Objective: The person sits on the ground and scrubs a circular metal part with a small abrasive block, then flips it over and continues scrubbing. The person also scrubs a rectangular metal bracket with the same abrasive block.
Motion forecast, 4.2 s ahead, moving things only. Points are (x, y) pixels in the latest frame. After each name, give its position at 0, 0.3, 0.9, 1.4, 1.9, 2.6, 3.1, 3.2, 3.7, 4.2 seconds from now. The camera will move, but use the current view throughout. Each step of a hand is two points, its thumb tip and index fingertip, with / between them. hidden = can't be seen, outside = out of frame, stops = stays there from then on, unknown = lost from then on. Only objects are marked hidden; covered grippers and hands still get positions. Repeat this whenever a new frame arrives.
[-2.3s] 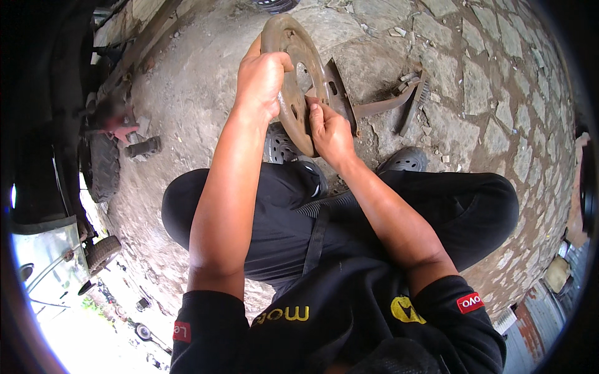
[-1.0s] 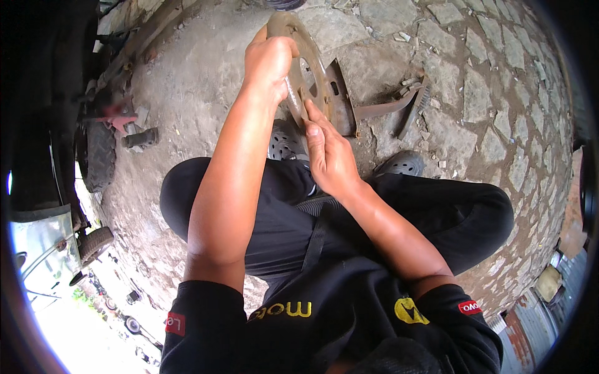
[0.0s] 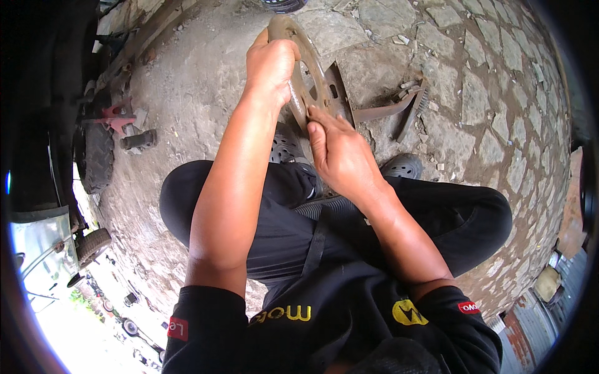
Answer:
right hand: (312, 123)/(314, 106) (300, 128)/(312, 100) (313, 129)/(309, 109) (311, 132)/(309, 107) (311, 129)/(309, 110) (314, 125)/(313, 113) (312, 127)/(310, 110) (310, 125)/(311, 111) (311, 120)/(312, 107) unknown

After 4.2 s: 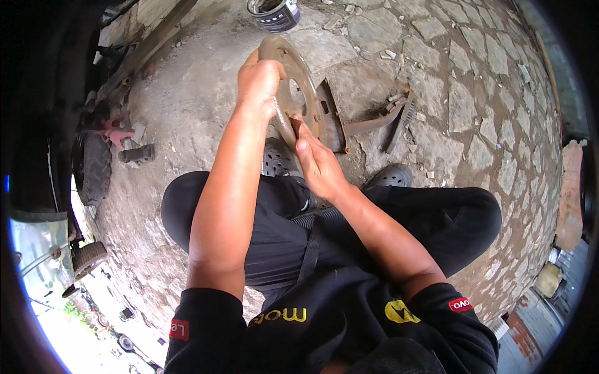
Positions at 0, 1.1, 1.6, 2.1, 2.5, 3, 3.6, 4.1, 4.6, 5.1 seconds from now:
reddish-brown sandpaper piece: hidden (301, 121) (295, 118) (296, 122) (301, 130) (301, 126) (296, 121) (303, 122) (294, 133) (293, 135)
left hand: (282, 71)/(285, 48) (280, 70)/(285, 51) (281, 70)/(284, 51) (277, 72)/(281, 53) (279, 71)/(284, 53) (279, 70)/(282, 49) (279, 70)/(284, 52) (277, 68)/(278, 56) (266, 71)/(266, 63) (270, 73)/(272, 55)

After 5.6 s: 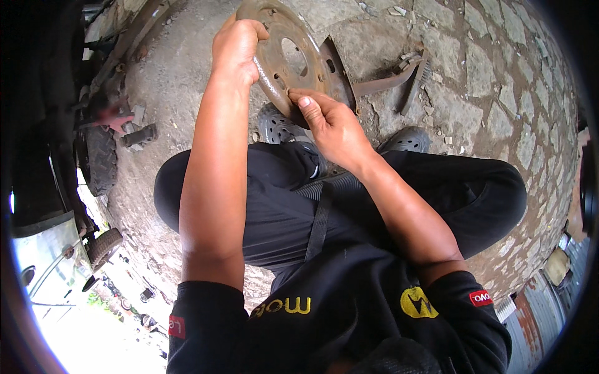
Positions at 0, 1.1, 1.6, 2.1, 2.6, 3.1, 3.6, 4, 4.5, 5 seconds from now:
reddish-brown sandpaper piece: (294, 96) (295, 96) (294, 90) (297, 92) (297, 92) (295, 90) (294, 91) (345, 89) (330, 94) (328, 91)
left hand: (264, 30)/(265, 14) (265, 31)/(269, 12) (266, 30)/(271, 11) (266, 30)/(271, 12) (268, 30)/(273, 11) (265, 29)/(268, 11) (267, 29)/(271, 9) (278, 26)/(284, 3) (265, 32)/(272, 3) (278, 30)/outside
right hand: (299, 98)/(294, 99) (300, 98)/(295, 98) (297, 99)/(293, 91) (299, 101)/(295, 93) (299, 102)/(295, 93) (298, 100)/(295, 92) (299, 100)/(295, 93) (365, 62)/(365, 73) (326, 110)/(328, 88) (339, 104)/(324, 86)

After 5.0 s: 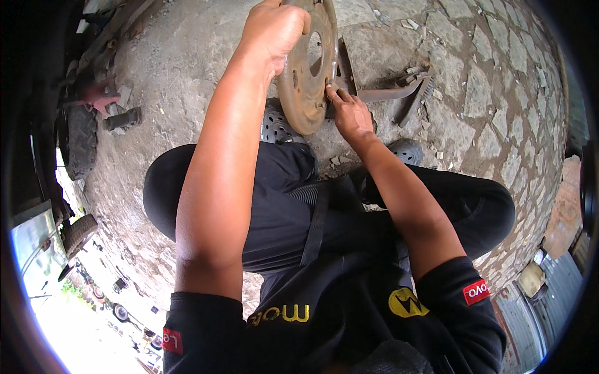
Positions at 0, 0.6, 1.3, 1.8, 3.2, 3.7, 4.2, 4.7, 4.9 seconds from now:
round metal backing plate: (310, 60) (313, 62) (332, 39) (346, 84) hidden (347, 89) stops
reddish-brown sandpaper piece: (331, 93) (336, 90) (382, 90) (397, 97) (348, 60) (345, 65) (345, 62) (349, 54) (361, 55)
left hand: (307, 25)/outside (314, 22)/(317, 7) (277, 42)/(287, 2) (281, 62)/(309, 67) unknown
right hand: (341, 108)/(328, 88) (351, 105)/(341, 85) (394, 86)/(380, 74) (407, 95)/(402, 90) (343, 78)/(350, 54) (342, 85)/(348, 60) (341, 80)/(347, 57) (344, 77)/(348, 56) (346, 79)/(350, 56)

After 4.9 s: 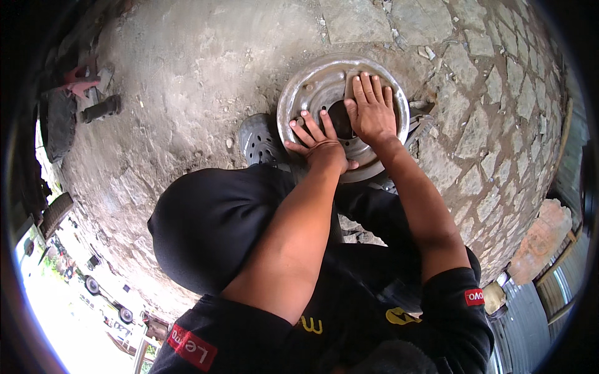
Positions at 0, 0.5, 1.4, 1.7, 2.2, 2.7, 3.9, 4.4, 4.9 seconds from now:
round metal backing plate: (342, 117) (343, 118) (344, 119) (343, 120) (340, 120) (340, 117) (367, 62) (388, 30) (395, 30)
reddish-brown sandpaper piece: (365, 82) (349, 80) (355, 59) (390, 76) (360, 65) (402, 91) (432, 111) (459, 124) (487, 141)
rusty metal bracket with pedal arm: (420, 108) (420, 108) (420, 108) (420, 108) (420, 108) (420, 108) (420, 108) (420, 108) (338, 115)
left hand: (359, 166)/(318, 113) (358, 166)/(318, 114) (359, 168)/(318, 116) (358, 167)/(316, 114) (355, 167)/(313, 114) (354, 166)/(315, 111) (332, 41)/(321, 33) (367, 11)/(351, 4) (389, 133)/(382, 117)
right hand: (343, 107)/(352, 80) (346, 102)/(343, 85) (338, 77)/(346, 55) (371, 78)/(391, 66) (352, 74)/(367, 57) (378, 97)/(397, 79) (435, 116)/(426, 111) (466, 133)/(460, 121) (490, 155)/(489, 143)

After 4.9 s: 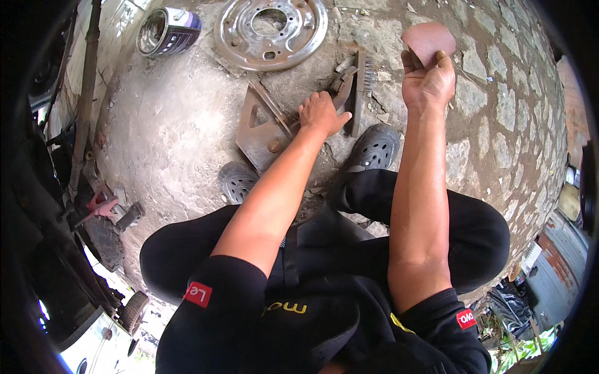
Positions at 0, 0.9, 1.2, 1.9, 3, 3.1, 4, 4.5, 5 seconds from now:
reddish-brown sandpaper piece: (428, 42) (328, 53) (310, 105) (270, 115) (254, 120) (253, 121) (239, 115) (234, 115) (262, 105)
rusty metal bracket with pedal arm: (285, 126) (212, 151) (247, 126) (252, 130) (236, 139) (236, 141) (234, 132) (232, 124) (239, 126)
left hand: (340, 110)/(326, 100) (146, 149)/(187, 108) (175, 132)/(220, 104) (232, 106)/(201, 88) (210, 109)/(214, 106) (215, 110)/(215, 104) (206, 104)/(209, 92) (209, 96)/(207, 95) (234, 97)/(215, 89)
right hand: (441, 54)/(433, 43) (334, 52)/(331, 38) (305, 110)/(301, 95) (255, 155)/(270, 111) (261, 155)/(250, 119) (261, 158)/(254, 119) (251, 160)/(248, 112) (253, 160)/(247, 114) (259, 149)/(253, 114)

